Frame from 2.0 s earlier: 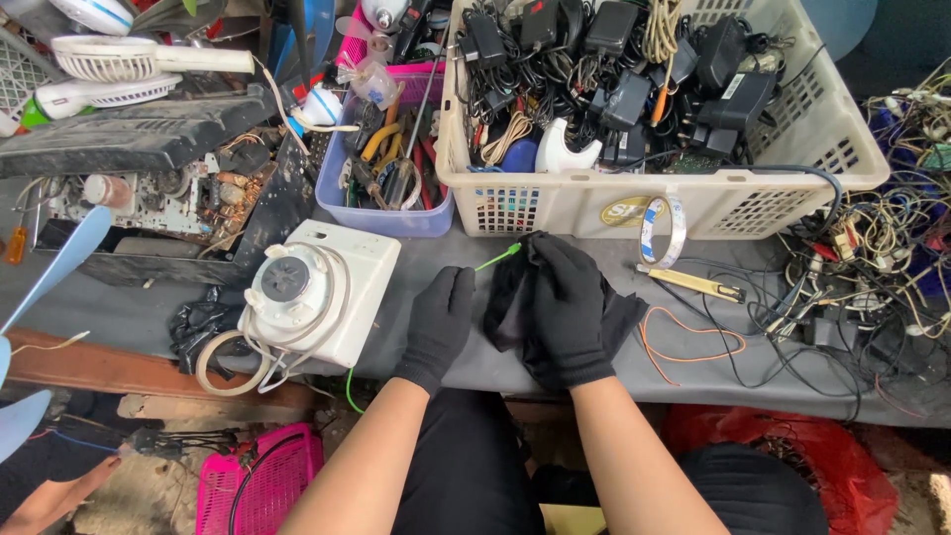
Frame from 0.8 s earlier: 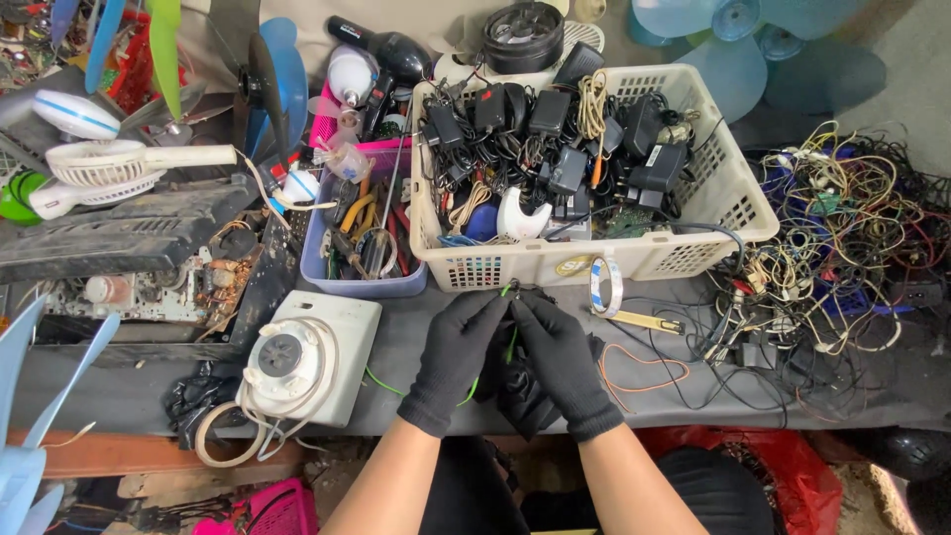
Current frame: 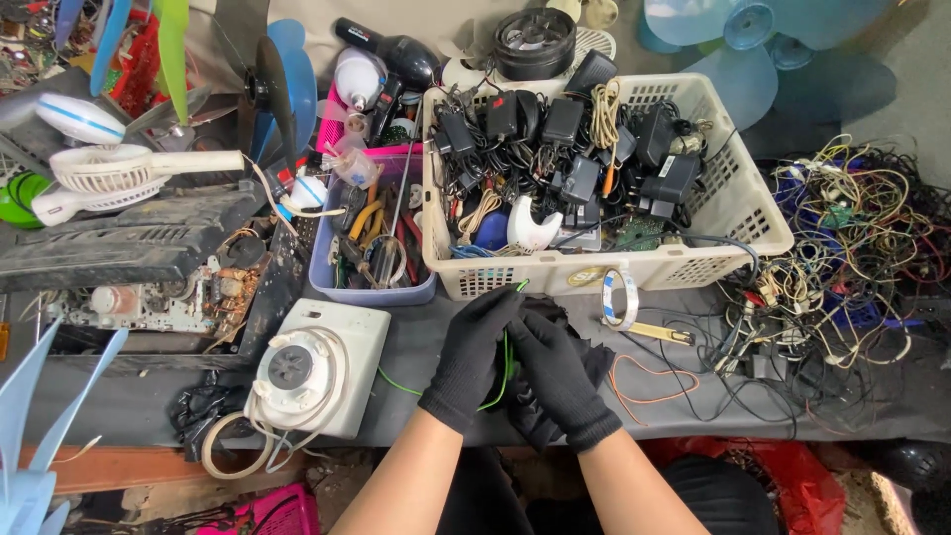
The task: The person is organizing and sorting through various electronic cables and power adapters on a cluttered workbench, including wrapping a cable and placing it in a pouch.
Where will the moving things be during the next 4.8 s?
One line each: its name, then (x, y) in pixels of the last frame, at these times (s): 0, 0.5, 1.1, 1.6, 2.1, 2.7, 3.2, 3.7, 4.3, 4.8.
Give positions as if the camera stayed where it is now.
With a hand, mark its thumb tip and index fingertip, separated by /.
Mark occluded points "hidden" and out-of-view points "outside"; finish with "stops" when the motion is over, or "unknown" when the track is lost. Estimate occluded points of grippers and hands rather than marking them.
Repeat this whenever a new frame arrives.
green cable: (507, 357) (515, 384) (516, 371) (500, 315) (509, 301) (483, 299) (490, 300) (507, 300) (546, 311) (524, 312)
left hand: (523, 288)/(516, 277) (523, 297)/(516, 275) (509, 362)/(495, 363) (477, 304)/(483, 291) (489, 296)/(484, 267) (499, 285)/(486, 264) (509, 306)/(512, 293) (532, 299)/(525, 288) (532, 351)/(519, 364) (517, 337)/(512, 328)
right hand: (507, 315)/(489, 323) (485, 314)/(493, 309) (523, 317)/(516, 320) (508, 331)/(498, 339) (507, 320)/(495, 318) (492, 334)/(494, 319) (501, 341)/(489, 321) (515, 330)/(501, 309) (540, 298)/(528, 295) (518, 300)/(518, 297)

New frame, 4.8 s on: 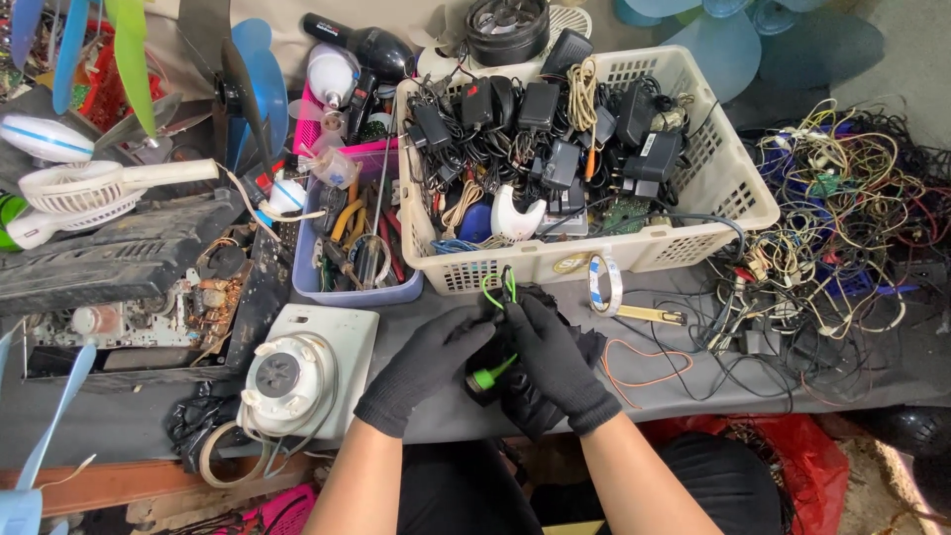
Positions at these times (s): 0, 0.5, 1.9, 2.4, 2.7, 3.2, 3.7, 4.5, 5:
green cable: (505, 305) (489, 330) (494, 311) (515, 317) (521, 310) (517, 311) (495, 317) (530, 335) (569, 280)
left hand: (499, 330)/(497, 321) (492, 290)/(493, 315) (477, 325)/(472, 339) (508, 352)/(507, 355) (516, 361)/(514, 358) (494, 328)/(484, 331) (502, 311)/(516, 329) (538, 354)/(525, 326) (527, 295)/(529, 288)
right hand: (497, 293)/(500, 289) (491, 335)/(483, 335) (532, 332)/(524, 326) (519, 302)/(520, 299) (499, 315)/(487, 324) (495, 315)/(490, 326) (500, 346)/(500, 344) (529, 323)/(528, 340) (563, 280)/(552, 268)

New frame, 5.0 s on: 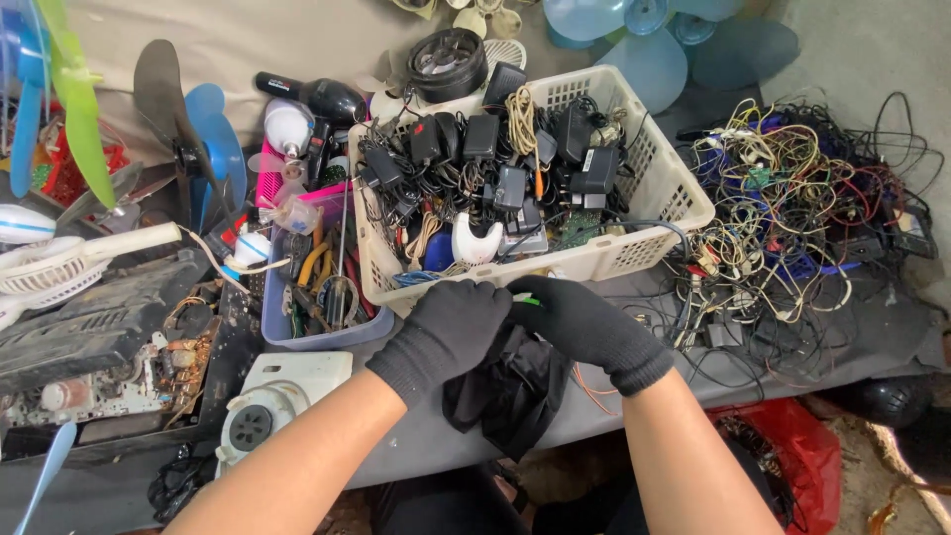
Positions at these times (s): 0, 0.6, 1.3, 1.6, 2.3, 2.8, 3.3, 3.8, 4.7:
green cable: (523, 299) (524, 265) (526, 230) (525, 229) (522, 229) (527, 238) (533, 234) (531, 230) (524, 231)
roll of clear tape with blue and white core: (558, 299) (558, 299) (561, 286) (555, 294) (550, 294) (530, 292) (524, 296) (521, 295) (521, 286)
left hand: (488, 318)/(489, 311) (497, 264)/(495, 257) (506, 252)/(501, 237) (506, 251)/(502, 240) (499, 257)/(495, 236) (502, 263)/(494, 260) (504, 262)/(496, 260) (499, 267)/(493, 266) (509, 272)/(496, 265)
right hand: (512, 301)/(504, 289) (516, 229)/(505, 228) (561, 254)/(564, 257) (556, 258)/(557, 265) (551, 254)/(553, 264) (523, 250)/(519, 259) (519, 241)/(521, 252) (516, 239)/(517, 265) (514, 242)/(517, 248)

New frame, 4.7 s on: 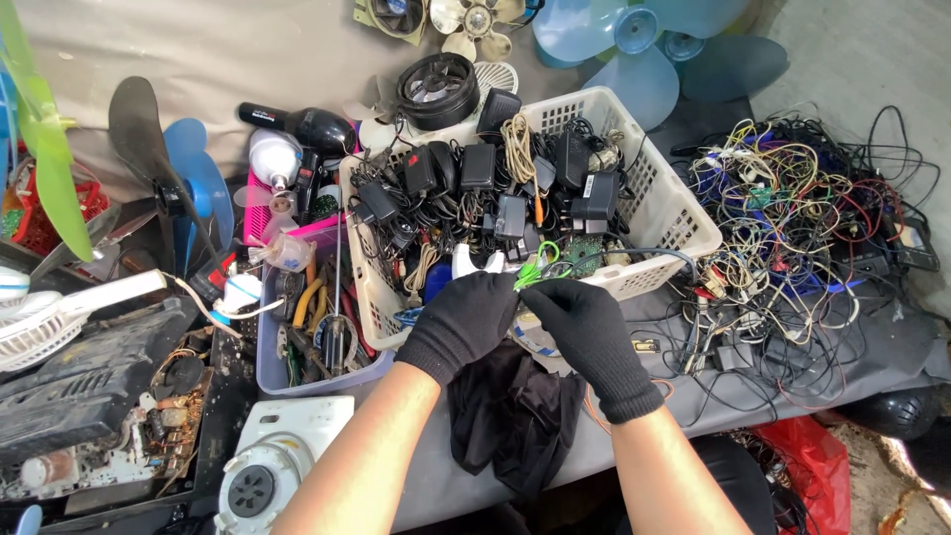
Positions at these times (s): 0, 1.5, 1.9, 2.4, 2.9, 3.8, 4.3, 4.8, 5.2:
green cable: (532, 269) (534, 272) (530, 273) (527, 272) (531, 298) (515, 286) (507, 274) (502, 260) (505, 264)
roll of clear tape with blue and white core: (535, 333) (532, 339) (518, 338) (519, 339) (512, 324) (528, 326) (523, 324) (525, 308) (527, 309)
left hand: (517, 308)/(503, 301) (528, 301)/(513, 293) (515, 296)/(512, 281) (507, 288)/(494, 300) (511, 289)/(500, 304) (512, 275)/(509, 260) (509, 280)/(518, 249) (517, 290)/(496, 252) (570, 331)/(549, 325)
right hand: (525, 286)/(527, 289) (528, 283)/(536, 283) (519, 294)/(521, 291) (550, 316)/(545, 290) (524, 306)/(503, 283) (525, 270)/(521, 270) (521, 273)/(515, 271) (528, 254)/(520, 249) (535, 258)/(526, 254)

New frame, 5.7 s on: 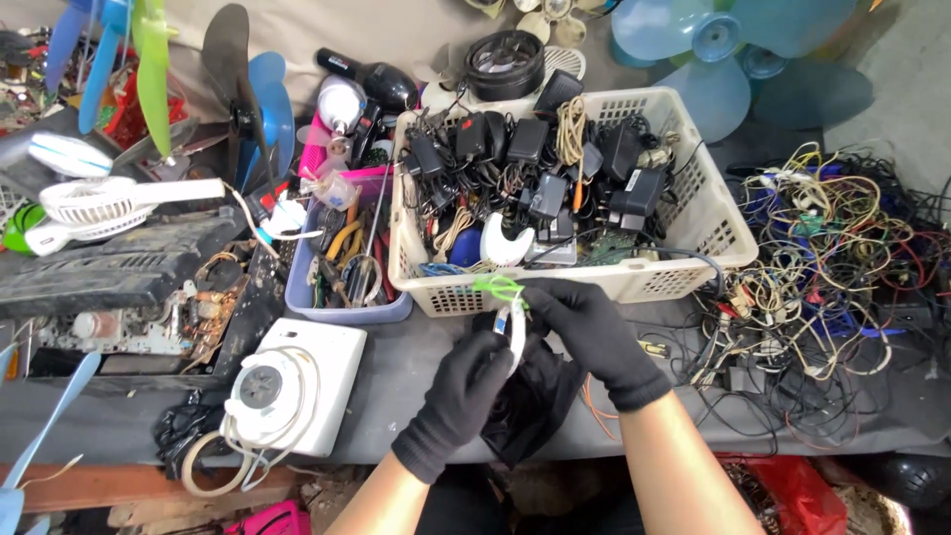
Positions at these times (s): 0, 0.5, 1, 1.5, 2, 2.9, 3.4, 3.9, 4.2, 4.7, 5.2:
green cable: (501, 288) (472, 340) (484, 347) (466, 354) (447, 355) (449, 352) (448, 354) (445, 362) (443, 366) (457, 375) (466, 370)
roll of clear tape with blue and white core: (510, 334) (479, 372) (464, 379) (460, 388) (457, 386) (458, 393) (456, 382) (449, 381) (449, 350) (457, 362) (455, 363)
left hand: (508, 353)/(507, 366) (472, 348)/(485, 312) (463, 359)/(486, 330) (453, 367)/(463, 353) (460, 367)/(456, 338) (462, 375)/(467, 382) (461, 381)/(462, 377) (452, 368)/(434, 332) (452, 377)/(439, 327) (454, 385)/(467, 355) (452, 378)/(470, 349)
right hand: (526, 292)/(520, 315) (482, 332)/(471, 333) (468, 347)/(459, 334) (478, 367)/(468, 340) (473, 364)/(459, 340) (470, 371)/(461, 344) (465, 360)/(462, 345) (468, 359)/(469, 380) (464, 363)/(454, 367) (472, 364)/(461, 372) (459, 372)/(460, 363)

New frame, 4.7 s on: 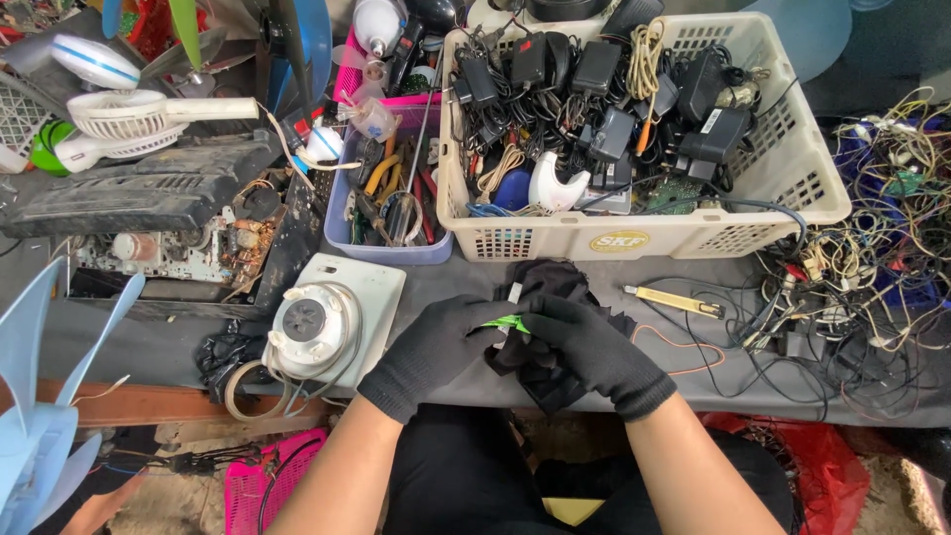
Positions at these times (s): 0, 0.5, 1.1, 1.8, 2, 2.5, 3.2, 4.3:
green cable: (507, 322) (518, 318) (518, 317) (550, 304) (555, 299) (564, 290) (574, 292) (585, 300)
roll of clear tape with blue and white core: (508, 309) (505, 311) (503, 344) (525, 335) (526, 332) (544, 326) hidden (557, 332)
left hand: (504, 333)/(519, 303) (502, 326)/(521, 297) (497, 326)/(517, 297) (506, 318)/(534, 290) (507, 309)/(531, 281) (532, 308)/(546, 267) (559, 306)/(553, 289) (569, 293)/(569, 283)
right hand: (524, 313)/(509, 321) (513, 319)/(513, 311) (525, 317)/(514, 296) (546, 305)/(540, 294) (543, 306)/(542, 282) (542, 313)/(544, 329) (557, 307)/(551, 324) (569, 310)/(582, 290)

